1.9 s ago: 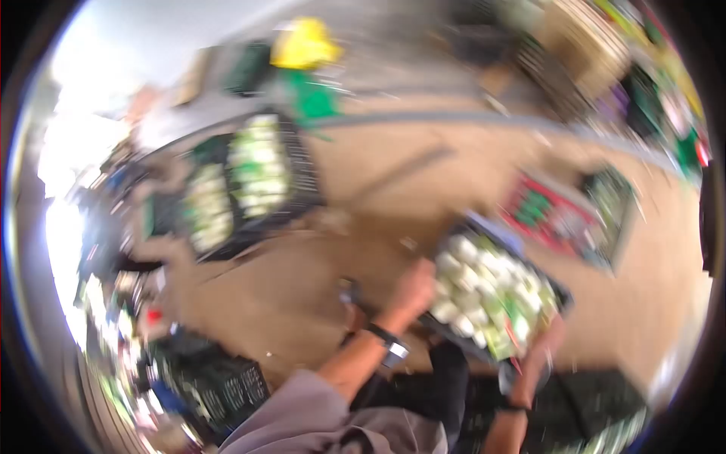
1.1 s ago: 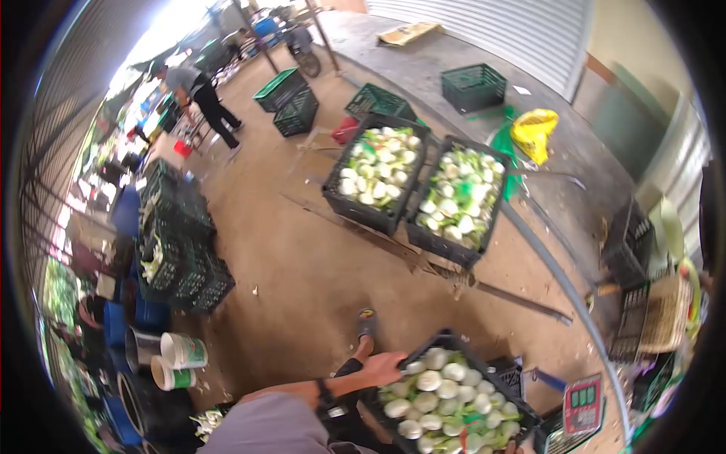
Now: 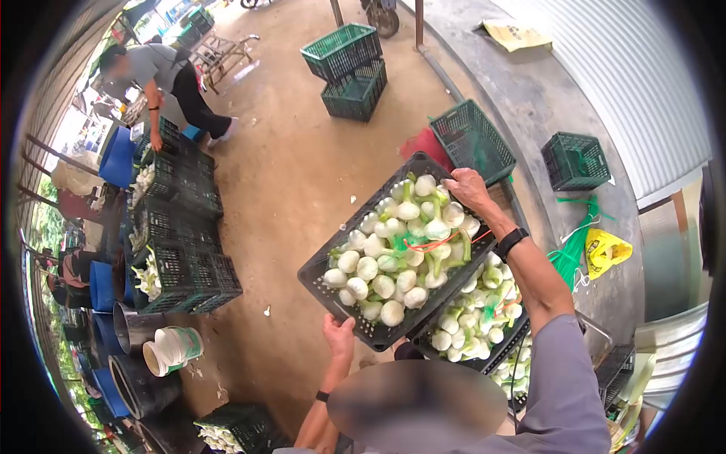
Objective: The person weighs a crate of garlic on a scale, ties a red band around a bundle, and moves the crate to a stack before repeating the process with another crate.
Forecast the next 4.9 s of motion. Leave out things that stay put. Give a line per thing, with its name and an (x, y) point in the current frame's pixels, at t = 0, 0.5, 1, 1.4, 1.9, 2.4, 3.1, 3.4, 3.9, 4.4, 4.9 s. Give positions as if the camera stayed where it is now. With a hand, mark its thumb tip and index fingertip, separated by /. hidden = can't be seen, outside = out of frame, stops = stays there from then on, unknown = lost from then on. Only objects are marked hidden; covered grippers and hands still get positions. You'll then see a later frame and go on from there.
left hand: (353, 318)/(345, 313) (368, 308)/(357, 304) (403, 368)/(397, 368) unknown
right hand: (442, 181)/(452, 183) (447, 180)/(449, 178) (355, 343)/(356, 324) unknown

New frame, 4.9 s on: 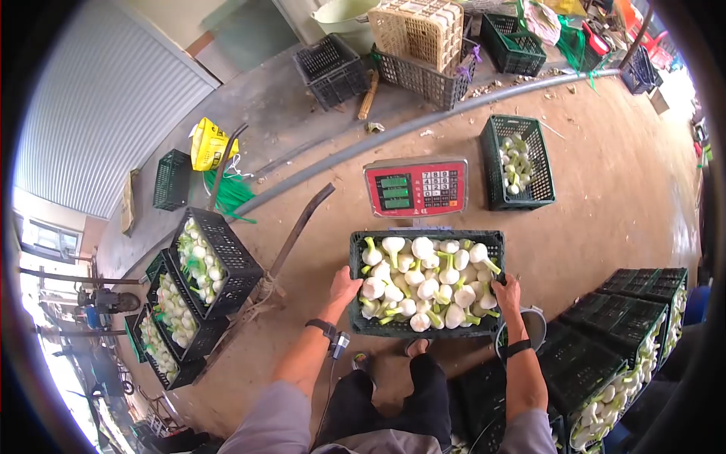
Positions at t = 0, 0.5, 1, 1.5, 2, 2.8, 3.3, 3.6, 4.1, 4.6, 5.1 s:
single garlic bulb: hidden hidden hidden hidden hidden (600, 434) (615, 390) (495, 328) (464, 297) stops
left hand: (361, 280)/(351, 274) (302, 359)/(296, 347) (275, 411)/(276, 412) (314, 410)/(311, 403) (333, 371)/(335, 368) (452, 392)/(452, 393) (411, 389)/(402, 380) (349, 413)/(345, 406) (307, 415)/(306, 410) (379, 349)/(378, 342) (429, 327)/(415, 318)
right hand: (495, 284)/(500, 281) (461, 398)/(466, 397) (445, 418)/(448, 420) (502, 328)/(502, 322) (499, 410)/(501, 404) (599, 435)/(598, 439) (614, 410)/(613, 406) (516, 335)/(512, 338) (439, 320)/(444, 325) (495, 373)/(494, 376) (494, 385)/(492, 383)

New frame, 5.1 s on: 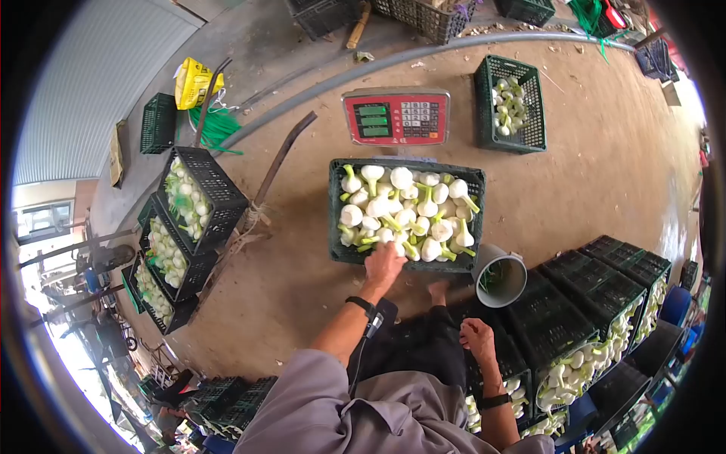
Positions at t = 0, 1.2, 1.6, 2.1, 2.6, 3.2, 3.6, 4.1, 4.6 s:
green mesh net liner: (406, 215) (406, 215) (406, 215) (406, 215) (406, 215) (406, 215) (415, 213) (424, 218) (428, 213)
left hand: (404, 258)/(391, 248) (452, 301)/(452, 291) (405, 325)/(404, 320) (427, 321)/(426, 315) (498, 423)/(510, 416) (494, 225)/(502, 217) (489, 233)/(495, 230) (497, 235)/(499, 231) (493, 186)/(491, 182)
right hand: (464, 326)/(463, 324) (452, 373)/(448, 370) (491, 303)/(492, 301) (492, 304)/(492, 303) (573, 428)/(568, 425) (486, 252)/(478, 248) (485, 247)/(481, 251) (491, 260)/(491, 265) (506, 226)/(505, 228)

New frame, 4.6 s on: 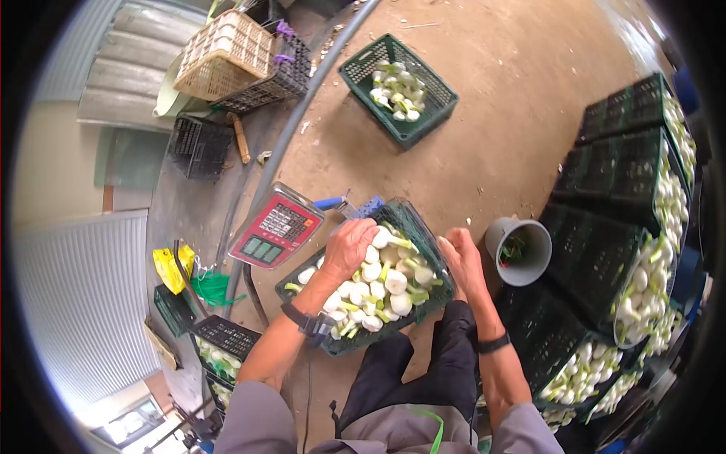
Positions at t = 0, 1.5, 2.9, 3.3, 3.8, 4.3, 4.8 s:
green mesh net liner: (368, 279) (346, 285) (271, 317) (356, 295) (377, 287) (354, 301) (343, 301)
left hand: (379, 232)/(377, 226) (341, 313)/(339, 306) (266, 329)/(265, 329) (293, 342)/(291, 326) (315, 337)/(318, 337) (290, 348)/(294, 349) (266, 345)/(270, 345)
right hand: (440, 242)/(445, 241) (401, 296)/(391, 291) (343, 382)/(339, 377) (381, 364)/(389, 358) (367, 346)/(368, 345) (347, 359)/(352, 367) (419, 272)/(460, 258)

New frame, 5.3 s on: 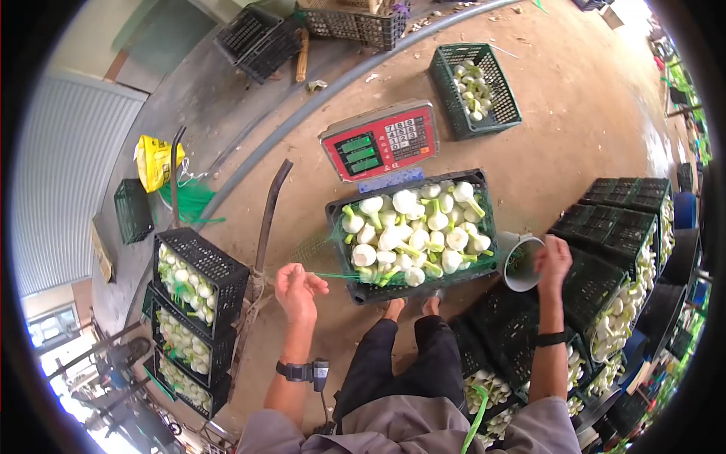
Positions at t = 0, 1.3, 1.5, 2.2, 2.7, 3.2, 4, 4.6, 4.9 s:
green mesh net liner: (408, 241) (418, 230) (421, 227) (424, 222) (424, 229) (440, 233) (445, 230) (436, 226) (438, 226)
green tie strip: (478, 414) (478, 414) (478, 414) (478, 414) (478, 414) (491, 355) (536, 261) (394, 203) (403, 211)
left hand: (301, 267)/(302, 264) (407, 242)/(404, 232) (421, 242)/(420, 218) (428, 218)/(428, 210) (444, 245)/(446, 209) (428, 230)/(439, 223) (437, 230)/(444, 224) stops
right hand: (545, 242)/(543, 243) (433, 240)/(430, 204) (443, 216)/(442, 213) (478, 240)/(497, 197) (447, 234)/(441, 226) (586, 355)/(579, 350) (561, 289)/(563, 294) (450, 199)/(442, 195) (457, 202)/(452, 200)

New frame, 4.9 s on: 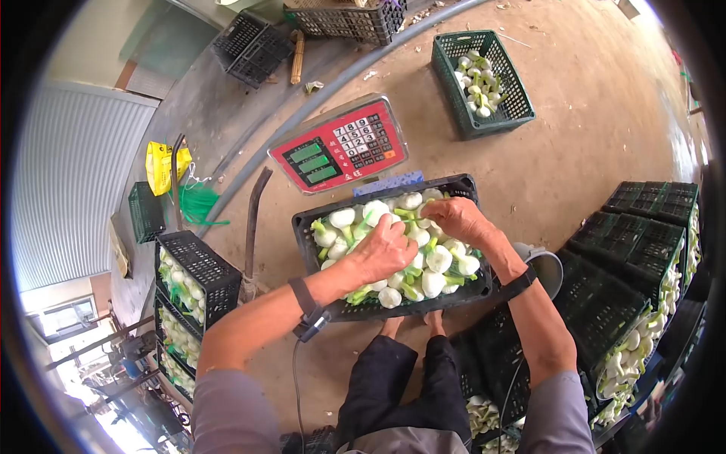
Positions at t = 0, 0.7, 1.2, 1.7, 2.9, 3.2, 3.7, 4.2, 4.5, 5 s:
green mesh net liner: (403, 246) (405, 243) (409, 257) (384, 259) (398, 256) (402, 254) (406, 258) (400, 254) (401, 251) (390, 249)
green tie strip: (380, 224) (399, 257) (351, 267) (377, 244) (401, 254) (409, 249) (419, 252) (409, 237) (411, 225) (385, 224)
left hand: (405, 251)/(407, 247) (396, 241)/(405, 235) (402, 257)/(413, 244) (406, 268)/(406, 266) (401, 242)/(398, 243) (402, 248)/(399, 248) (400, 256)/(407, 251) (399, 253)/(402, 250) (401, 251)/(403, 252) (396, 247)/(400, 248)
right hand: (432, 217)/(427, 214) (408, 288)/(409, 293) (352, 275)/(348, 278) (356, 237)/(366, 233) (404, 269)/(407, 265) (429, 264)/(434, 268) (451, 234)/(463, 238) (459, 193)/(459, 199) (422, 240)/(419, 238) (405, 247)/(407, 243)

